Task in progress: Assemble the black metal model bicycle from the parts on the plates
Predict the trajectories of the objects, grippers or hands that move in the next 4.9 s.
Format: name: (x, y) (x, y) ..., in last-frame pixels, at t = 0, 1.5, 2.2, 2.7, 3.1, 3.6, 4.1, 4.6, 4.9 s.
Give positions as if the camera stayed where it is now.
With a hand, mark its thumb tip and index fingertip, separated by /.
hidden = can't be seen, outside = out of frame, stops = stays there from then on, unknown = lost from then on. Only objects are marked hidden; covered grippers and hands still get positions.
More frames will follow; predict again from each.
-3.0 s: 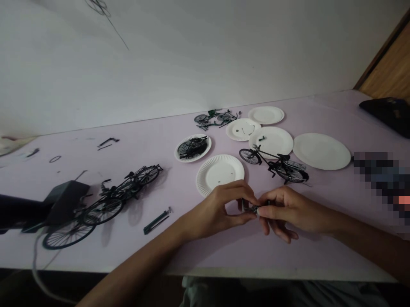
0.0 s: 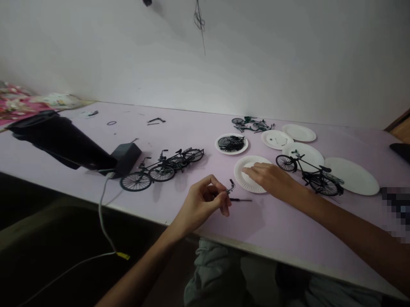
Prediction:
small black model handlebar assembly: (227, 189) (225, 195) (258, 183) (290, 174) (288, 174) (292, 182) (291, 180) (294, 182) (294, 183)
white ribbed paper plate: (254, 174) (249, 178) (256, 181) (262, 181) stops
left hand: (232, 192)/(220, 195) (227, 197)/(217, 199) (260, 186)/(250, 187) (289, 179)/(288, 174) (288, 179)/(287, 173) (295, 186)/(289, 182) (294, 187)/(289, 182) (292, 187)/(295, 187) (293, 188)/(296, 188)
right hand: (256, 176)/(243, 174) (248, 181)/(245, 189) (274, 193)/(268, 197) (300, 197)/(291, 198) (296, 196)/(292, 203) (299, 186)/(297, 187) (297, 186)/(296, 181) (297, 188)/(298, 168) (297, 188)/(296, 170)

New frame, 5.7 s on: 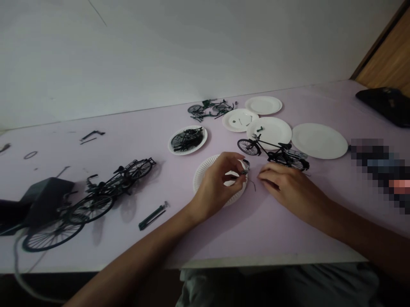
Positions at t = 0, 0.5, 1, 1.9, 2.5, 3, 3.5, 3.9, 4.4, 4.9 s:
small black model handlebar assembly: (245, 169) (243, 167) (248, 178) (249, 180) (250, 181) (250, 181) (255, 182) (253, 178) (249, 179) (228, 161)
left hand: (245, 179)/(244, 164) (244, 176)/(244, 160) (254, 185)/(249, 175) (258, 192)/(253, 177) (257, 189)/(259, 179) (257, 188)/(256, 180) (252, 179)/(256, 181) (251, 178)/(256, 175) (247, 177)/(247, 181) (226, 161)/(225, 165)
right hand: (265, 180)/(256, 183) (259, 182)/(257, 184) (257, 182)/(257, 180) (263, 177)/(258, 180) (260, 181)/(260, 181) (262, 180)/(262, 184) (260, 181)/(255, 180) (258, 178)/(256, 178) (254, 178)/(254, 178) (264, 177)/(257, 172)

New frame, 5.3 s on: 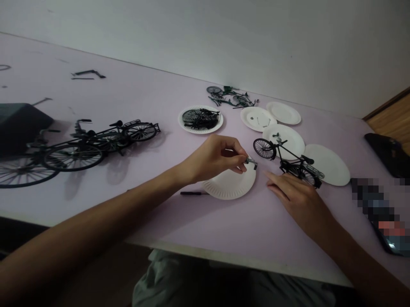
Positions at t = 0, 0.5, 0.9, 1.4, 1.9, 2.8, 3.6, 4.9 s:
small black model handlebar assembly: (250, 162) (254, 171) (257, 181) (260, 185) (258, 186) (261, 190) (269, 183) (267, 185)
left hand: (251, 159)/(246, 162) (253, 170)/(251, 171) (257, 181)/(256, 182) (263, 185)/(262, 186) (262, 187)/(260, 185) (264, 192)/(266, 194) (272, 183)/(267, 180) (271, 185)/(267, 186)
right hand: (275, 187)/(263, 173) (275, 190)/(266, 188) (271, 182)/(279, 178) (265, 184)/(273, 182) (266, 185)/(269, 184) (264, 189)/(272, 185) (272, 185)/(273, 186) (271, 186)/(270, 186)

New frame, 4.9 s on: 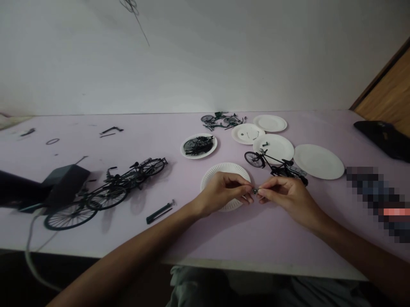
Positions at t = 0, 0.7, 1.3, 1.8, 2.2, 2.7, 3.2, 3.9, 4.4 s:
small black model handlebar assembly: (255, 190) (237, 236) (177, 254) (195, 200) (287, 218) (268, 198) (266, 196) stops
small black screwdriver: (192, 211) (192, 211) (189, 214) (221, 259) (279, 183) (276, 182) (273, 188) (272, 191) (270, 196)
white ribbed paper plate: (225, 185) (225, 185) (225, 187) (215, 175) stops
left hand: (255, 189)/(255, 191) (238, 236)/(232, 238) (166, 258)/(164, 263) (187, 201)/(184, 205) (282, 215)/(282, 217) (264, 197)/(262, 197) (262, 197)/(260, 196) stops
right hand: (259, 190)/(260, 191) (242, 237)/(244, 236) (206, 213)/(201, 220) (222, 257)/(204, 261) (284, 187)/(286, 178) (280, 190)/(282, 174) (274, 195)/(274, 184) (272, 197)/(273, 189) (269, 198)/(260, 195)

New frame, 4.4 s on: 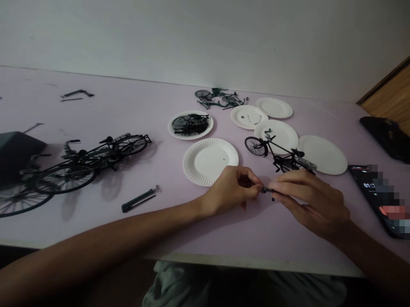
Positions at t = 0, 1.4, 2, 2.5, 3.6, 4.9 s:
small black model handlebar assembly: (267, 191) (261, 191) (264, 192) (264, 192) (264, 194) (262, 179)
small black screwdriver: (279, 192) (280, 199) (283, 195) hidden (276, 194) (283, 175)
left hand: (262, 192)/(260, 190) (263, 189)/(259, 190) (263, 190)/(258, 190) (264, 192)/(259, 191) (262, 194)/(261, 193) (271, 187)/(271, 180)
right hand: (276, 193)/(268, 190) (272, 200)/(269, 198) (282, 200)/(268, 192) (280, 199)/(266, 188) (274, 196)/(263, 187) (283, 173)/(278, 181)

